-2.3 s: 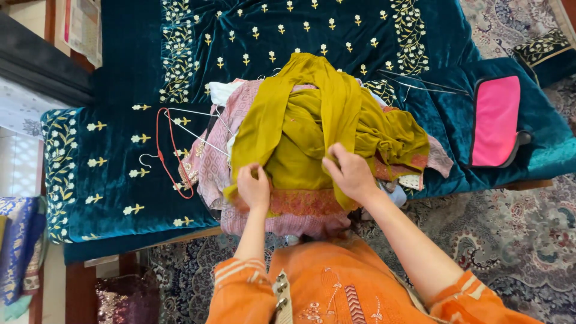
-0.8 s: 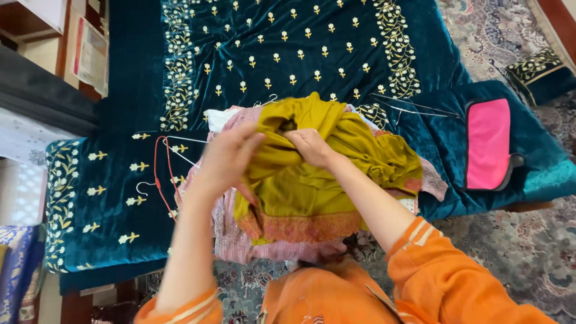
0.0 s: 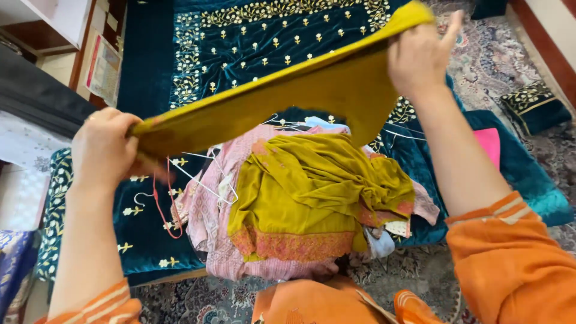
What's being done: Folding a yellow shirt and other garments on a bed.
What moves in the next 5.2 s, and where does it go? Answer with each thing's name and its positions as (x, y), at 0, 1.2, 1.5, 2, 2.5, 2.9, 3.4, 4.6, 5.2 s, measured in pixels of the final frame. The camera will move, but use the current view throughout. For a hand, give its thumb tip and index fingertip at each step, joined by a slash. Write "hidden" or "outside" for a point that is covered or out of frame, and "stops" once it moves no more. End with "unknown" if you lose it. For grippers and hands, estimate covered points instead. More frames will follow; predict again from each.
mustard yellow trousers with embroidered cuffs: (288, 101) (355, 185) (354, 186) (354, 186) (347, 189) (355, 183) (353, 187) (341, 180) (342, 179)
left hand: (134, 136)/(139, 123) (278, 201)/(282, 192) (256, 191)/(254, 187) (253, 184)/(256, 176) (255, 180)/(276, 167) (253, 214)/(257, 213) (238, 207)/(260, 193) (271, 198)/(290, 203) (263, 181)/(268, 183)
right hand: (400, 41)/(401, 32) (279, 207)/(277, 172) (281, 189)/(279, 176) (280, 215)/(269, 203) (268, 196)/(271, 164) (337, 156)/(317, 152) (274, 213)/(268, 195) (285, 179)/(286, 181) (279, 191)/(280, 193)

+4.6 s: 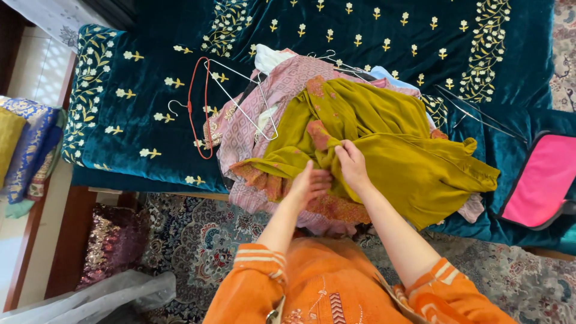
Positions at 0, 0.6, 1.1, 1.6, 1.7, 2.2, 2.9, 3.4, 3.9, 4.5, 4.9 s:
mustard yellow trousers with embroidered cuffs: (396, 169) (402, 171) (395, 171) (402, 171) (402, 170) (402, 173) (400, 174) (389, 160) (414, 159) (376, 142) (360, 115)
left hand: (310, 162)/(328, 172) (307, 142)/(312, 145) (310, 135)/(310, 133) (262, 157)/(258, 156) (256, 154)/(255, 152) (281, 130)/(270, 123) (310, 129)/(301, 113) (275, 85)/(290, 74) (316, 76)/(349, 66) (222, 36)/(283, 20) (191, 14)/(225, 13)
right hand: (335, 149)/(334, 151) (330, 164)/(328, 165) (309, 169)/(310, 136) (342, 130)/(339, 131) (341, 131)/(338, 130) (332, 121)/(333, 117) (303, 151)/(301, 133) (407, 192)/(411, 183) (409, 220)/(414, 211) (415, 216)/(433, 218) (541, 165)/(550, 165)

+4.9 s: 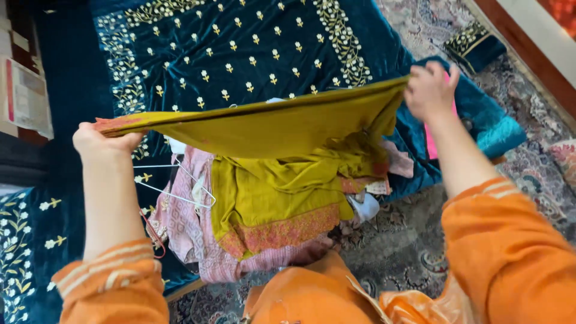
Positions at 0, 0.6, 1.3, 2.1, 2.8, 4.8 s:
mustard yellow trousers with embroidered cuffs: (265, 126) (214, 111) (262, 164) (290, 122) (278, 129) hidden
left hand: (85, 123)/(117, 109) (37, 211)/(41, 166) (133, 187)/(127, 160) (268, 148)/(252, 141) (250, 154)/(250, 159) unknown
right hand: (407, 91)/(413, 88) (370, 99)/(371, 86) (316, 151)/(307, 159) (331, 88)/(322, 83) (291, 133)/(287, 117) unknown

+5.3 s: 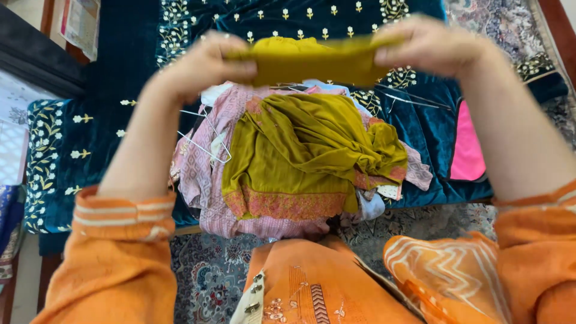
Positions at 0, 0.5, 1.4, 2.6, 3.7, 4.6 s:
mustard yellow trousers with embroidered cuffs: (311, 61) (300, 141) (291, 110) (241, 151) (47, 317) outside
left hand: (252, 74)/(257, 68) (273, 168)/(272, 162) (258, 135)/(248, 133) (234, 176)/(238, 170) (85, 281)/(71, 266) outside
right hand: (378, 61)/(365, 58) (342, 155)/(336, 154) (299, 149)/(284, 126) (256, 109)/(242, 112) (28, 265)/(36, 262) outside

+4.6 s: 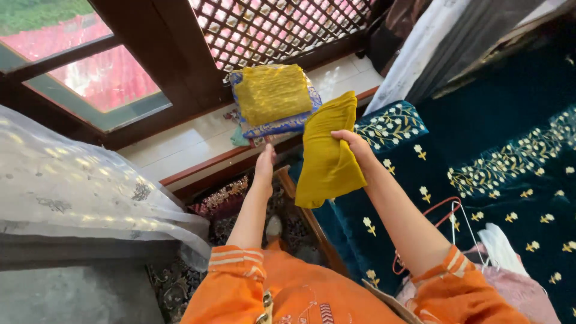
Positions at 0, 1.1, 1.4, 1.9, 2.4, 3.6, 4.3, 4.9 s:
mustard yellow trousers with embroidered cuffs: (328, 155) (261, 94) stops
left hand: (268, 144)/(273, 145) (237, 118)/(239, 121) (282, 107)/(287, 109) (402, 197)/(408, 201) (521, 320)/outside outside outside outside/(458, 315)
right hand: (335, 131)/(320, 133) (318, 87)/(320, 90) (341, 103)/(338, 105) (471, 269)/(462, 261) outside outside outside outside

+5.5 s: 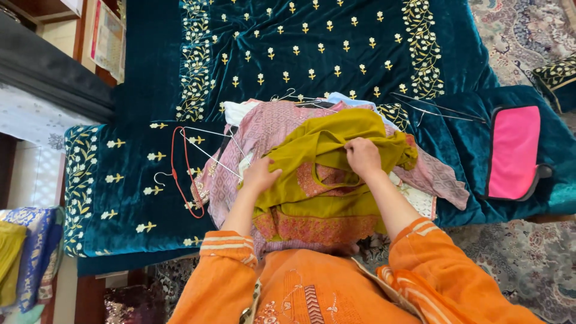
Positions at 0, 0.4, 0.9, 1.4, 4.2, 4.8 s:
mustard yellow shirt with embroidered hem: (324, 178) (331, 181) (333, 188) (332, 184) (369, 21) (332, 73)
left hand: (280, 171)/(270, 161) (312, 173)/(303, 144) (325, 172)/(319, 150) (296, 113)/(295, 102) outside outside
right hand: (348, 148)/(347, 146) (350, 149)/(353, 144) (357, 128)/(357, 127) (381, 150)/(391, 141) unknown

